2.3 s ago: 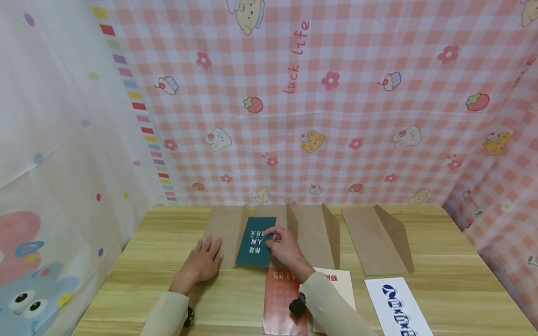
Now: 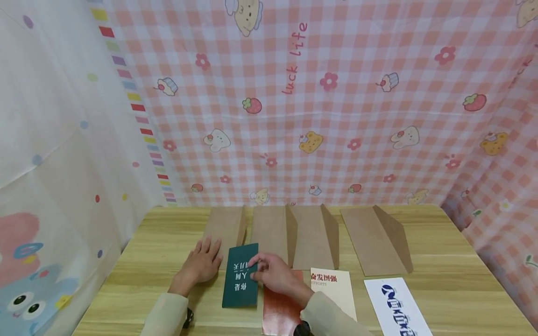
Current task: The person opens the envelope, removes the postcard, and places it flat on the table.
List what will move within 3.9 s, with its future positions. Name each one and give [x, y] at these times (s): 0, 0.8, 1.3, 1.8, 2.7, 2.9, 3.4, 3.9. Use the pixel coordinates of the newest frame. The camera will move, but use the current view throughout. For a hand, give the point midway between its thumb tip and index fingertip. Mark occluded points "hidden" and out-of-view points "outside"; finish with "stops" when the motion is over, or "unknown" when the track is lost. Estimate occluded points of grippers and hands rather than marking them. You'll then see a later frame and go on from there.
dark green postcard with white text: [241, 275] [239, 292] [238, 298] [237, 301] stops
right hand: [249, 267] [246, 281] [246, 288] [246, 288] [244, 287] [244, 286] [244, 287] [246, 282]

